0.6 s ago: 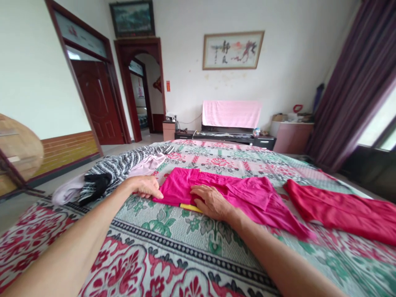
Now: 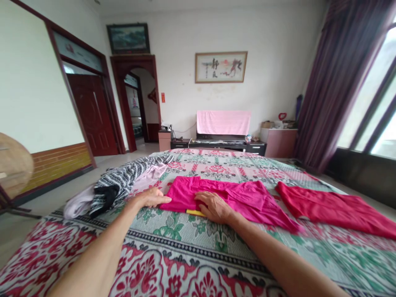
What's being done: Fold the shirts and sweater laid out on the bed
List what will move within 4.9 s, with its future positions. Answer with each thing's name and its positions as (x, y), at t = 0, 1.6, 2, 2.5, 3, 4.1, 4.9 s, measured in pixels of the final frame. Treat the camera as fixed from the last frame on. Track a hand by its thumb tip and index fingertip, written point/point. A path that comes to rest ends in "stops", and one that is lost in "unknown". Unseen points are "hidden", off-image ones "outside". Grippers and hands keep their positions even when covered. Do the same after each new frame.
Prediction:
magenta shirt with yellow trim: (226, 199) (221, 196) (230, 200) (238, 202) stops
left hand: (170, 200)/(158, 205) (168, 198)/(163, 199) (198, 187)/(192, 191) (208, 188)/(208, 191) (211, 201)/(211, 194) (222, 211)/(217, 189) (218, 202)/(216, 192)

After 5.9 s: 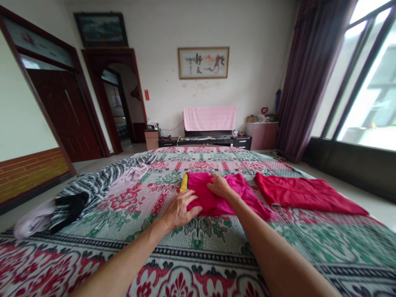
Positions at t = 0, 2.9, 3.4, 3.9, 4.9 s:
magenta shirt with yellow trim: (217, 199) (194, 196) (216, 197) stops
left hand: (200, 207)/(199, 198) (168, 181)/(166, 183) (216, 202)/(214, 205) (213, 218)/(213, 212) (222, 223)/(220, 211)
right hand: (210, 184)/(210, 176) (181, 169)/(179, 172) (217, 177)/(215, 178) (218, 182)/(221, 177) (228, 179)/(230, 173)

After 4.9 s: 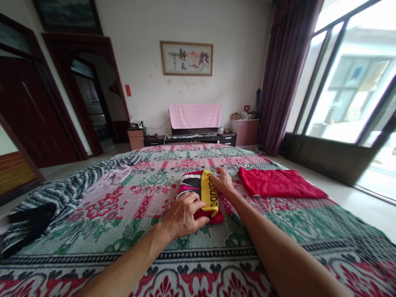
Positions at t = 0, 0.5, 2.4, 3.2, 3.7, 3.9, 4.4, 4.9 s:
magenta shirt with yellow trim: (200, 194) (198, 193) (182, 201) stops
left hand: (207, 219)/(206, 207) (210, 219)/(209, 214) (160, 190)/(157, 192) (159, 185)/(157, 189) (156, 187)/(156, 189) (156, 184)/(156, 187) (158, 190)/(158, 186) (158, 189)/(155, 186)
right hand: (213, 175)/(215, 169) (209, 177)/(209, 172) (198, 179)/(200, 183) (200, 189)/(197, 181) (197, 185)/(199, 185) (197, 183)/(199, 184) (197, 186)/(199, 186) (199, 186)/(198, 183)

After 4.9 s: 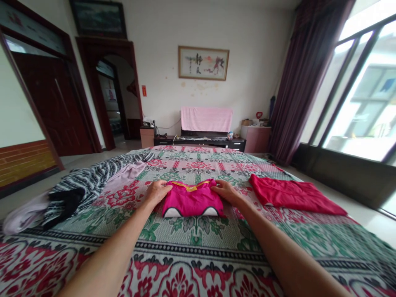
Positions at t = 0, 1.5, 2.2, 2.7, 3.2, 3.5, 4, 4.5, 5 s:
magenta shirt with yellow trim: (192, 200) (196, 195) (199, 197) (293, 181) (374, 168) (348, 177) (273, 180) stops
left hand: (170, 186)/(168, 183) (169, 196)/(169, 188) (171, 191)/(169, 195) (224, 180)/(225, 178) (271, 186)/(272, 174) (249, 192)/(253, 185) (172, 193)/(175, 193) (144, 198)/(147, 197) (124, 190)/(125, 182)
right hand: (211, 188)/(209, 185) (213, 194)/(214, 181) (210, 196)/(213, 178) (260, 182)/(254, 177) (309, 178)/(301, 172) (303, 182)/(294, 176) (261, 190)/(259, 188) (225, 191)/(220, 186) (212, 193)/(209, 193)

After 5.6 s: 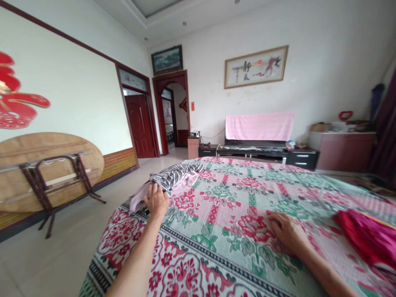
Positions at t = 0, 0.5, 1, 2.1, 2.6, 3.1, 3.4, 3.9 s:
black and white striped sweater: (172, 176) (184, 185) (198, 194) (216, 196) (225, 203) (219, 202) (217, 202) (231, 211)
left hand: (165, 192)/(163, 186) (223, 215)/(224, 200) (249, 244)/(255, 242) (201, 205)/(207, 201) (203, 206)/(204, 202) (197, 209)/(197, 210) (207, 209)/(209, 210) (187, 200)/(189, 197)
right hand: (273, 222)/(267, 220) (273, 222)/(267, 220) (273, 220)/(267, 220) (272, 216)/(267, 207) (289, 211)/(290, 205) (261, 217)/(262, 203) (250, 224)/(246, 216) (278, 216)/(274, 209)

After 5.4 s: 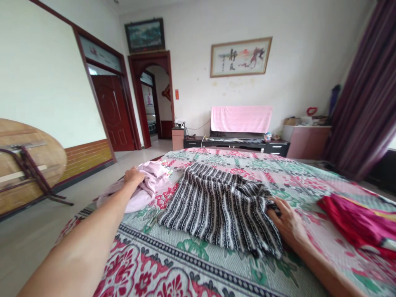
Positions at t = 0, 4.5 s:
pale pink shirt: (141, 184) (130, 190)
left hand: (144, 171)/(139, 169) (161, 203)/(159, 199)
right hand: (269, 208)/(265, 201) (335, 263)/(294, 216)

